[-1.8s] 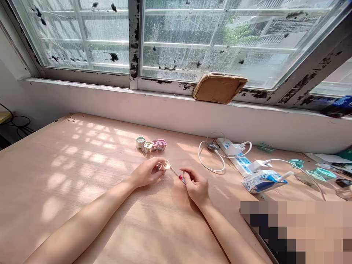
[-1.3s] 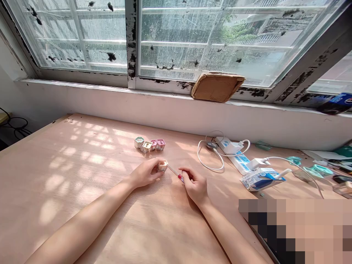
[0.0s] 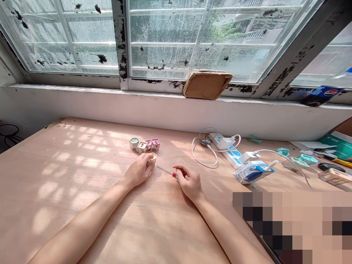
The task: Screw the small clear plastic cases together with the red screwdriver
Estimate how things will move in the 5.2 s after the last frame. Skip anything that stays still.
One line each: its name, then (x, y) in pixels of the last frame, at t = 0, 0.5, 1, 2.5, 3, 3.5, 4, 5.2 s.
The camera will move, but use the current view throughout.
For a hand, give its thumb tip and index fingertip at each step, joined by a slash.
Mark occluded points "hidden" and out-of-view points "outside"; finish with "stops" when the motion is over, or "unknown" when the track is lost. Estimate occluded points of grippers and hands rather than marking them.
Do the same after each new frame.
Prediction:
clear case with beige hexagonal lid: (152, 158) (140, 151) (142, 150) (139, 153) stops
pink hexagonal lid insert: (149, 142) (149, 142) (149, 142) (166, 183) (169, 188) (171, 191) outside (175, 190)
clear hexagonal case body: (149, 147) (149, 147) (149, 147) (165, 188) (163, 188) (165, 190) (195, 260) (168, 188)
left hand: (152, 165)/(155, 158) (142, 156)/(143, 150) (144, 153)/(148, 147) (166, 190)/(168, 181) (166, 194)/(171, 185) (171, 194)/(172, 187) outside/(211, 258) (172, 186)/(174, 182)
right hand: (177, 170)/(173, 169) (178, 170)/(172, 170) (178, 170)/(171, 169) (184, 165)/(180, 163) (194, 176)/(191, 175) (196, 179)/(192, 183) (197, 182)/(190, 186) (175, 197)/(173, 177)

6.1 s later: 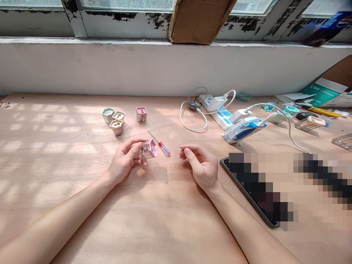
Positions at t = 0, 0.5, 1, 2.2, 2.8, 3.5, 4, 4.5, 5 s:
pink hexagonal lid insert: (152, 149) (161, 162) (161, 162) (171, 154) (169, 156) (161, 161) (153, 171) (159, 168) (151, 161)
clear hexagonal case body: (146, 151) (151, 162) (152, 162) (149, 160) (153, 166) (153, 169) stops
left hand: (142, 144)/(147, 142) (156, 169)/(159, 152) (158, 170)/(162, 154) (155, 167)/(153, 152) (157, 177)/(160, 154) (161, 168)/(158, 164) (149, 160)/(156, 161) (154, 174)/(160, 157) (149, 165)/(155, 153)
right hand: (184, 149)/(180, 148) (162, 171)/(159, 152) (161, 171)/(159, 152) (171, 162)/(171, 145) (170, 163)/(171, 146) (160, 168)/(161, 160) (164, 174)/(157, 156) (161, 171)/(159, 162) (168, 156)/(168, 147)

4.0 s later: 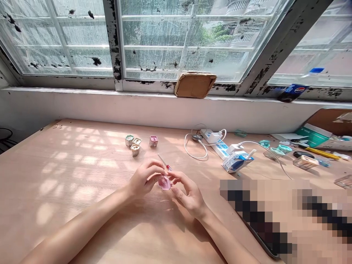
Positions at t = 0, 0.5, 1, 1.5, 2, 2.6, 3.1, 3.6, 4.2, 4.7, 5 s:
red and purple screwdriver: (167, 166) (167, 166) (167, 166) (168, 167) (190, 171) (193, 174) (190, 175) (189, 175) (187, 178) stops
pink hexagonal lid insert: (164, 183) (168, 181) (163, 176) (162, 174) (161, 171) (161, 172) stops
left hand: (162, 174)/(167, 175) (165, 184)/(169, 173) (161, 180)/(166, 170) (160, 177)/(165, 169) (160, 174)/(162, 163) (161, 175)/(165, 166) stops
right hand: (172, 186)/(167, 173) (169, 185)/(168, 178) (175, 176)/(175, 169) (175, 170)/(175, 170) (191, 170)/(192, 166) (195, 171)/(193, 170) (197, 173)/(193, 171) (195, 173)/(192, 173) (192, 174)/(192, 176) (192, 175)/(192, 174) (194, 176)/(192, 170)

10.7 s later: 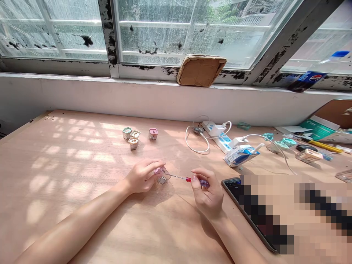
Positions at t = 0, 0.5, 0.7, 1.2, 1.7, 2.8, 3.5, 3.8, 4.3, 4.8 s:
red and purple screwdriver: (188, 179) (189, 179) (191, 178) (194, 179) (193, 176) (191, 173) (182, 178) (180, 178) stops
right hand: (193, 175)/(191, 172) (194, 175)/(193, 172) (196, 175)/(194, 172) (199, 173)/(197, 170) (198, 174)/(196, 171) (193, 175)/(195, 172) (186, 181)/(184, 177) (184, 181)/(181, 178) stops

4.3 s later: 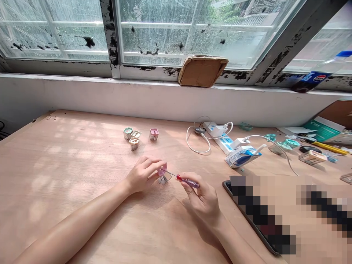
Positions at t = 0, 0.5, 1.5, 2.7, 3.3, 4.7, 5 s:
red and purple screwdriver: (179, 177) (180, 179) (179, 168) (183, 171) stops
pink hexagonal lid insert: (162, 171) (162, 172) (153, 156) (171, 180) (169, 179) (169, 181) (169, 185)
left hand: (161, 173)/(169, 164) (161, 173)/(168, 166) (153, 157)/(150, 159) (173, 187)/(180, 180) (170, 187)/(178, 181) (171, 188)/(176, 183) (166, 188)/(172, 186)
right hand: (183, 181)/(179, 178) (183, 181)/(179, 179) (182, 171)/(177, 165) (177, 186)/(175, 177) (177, 186)/(175, 180) (179, 187)/(175, 183) (177, 188)/(171, 184)

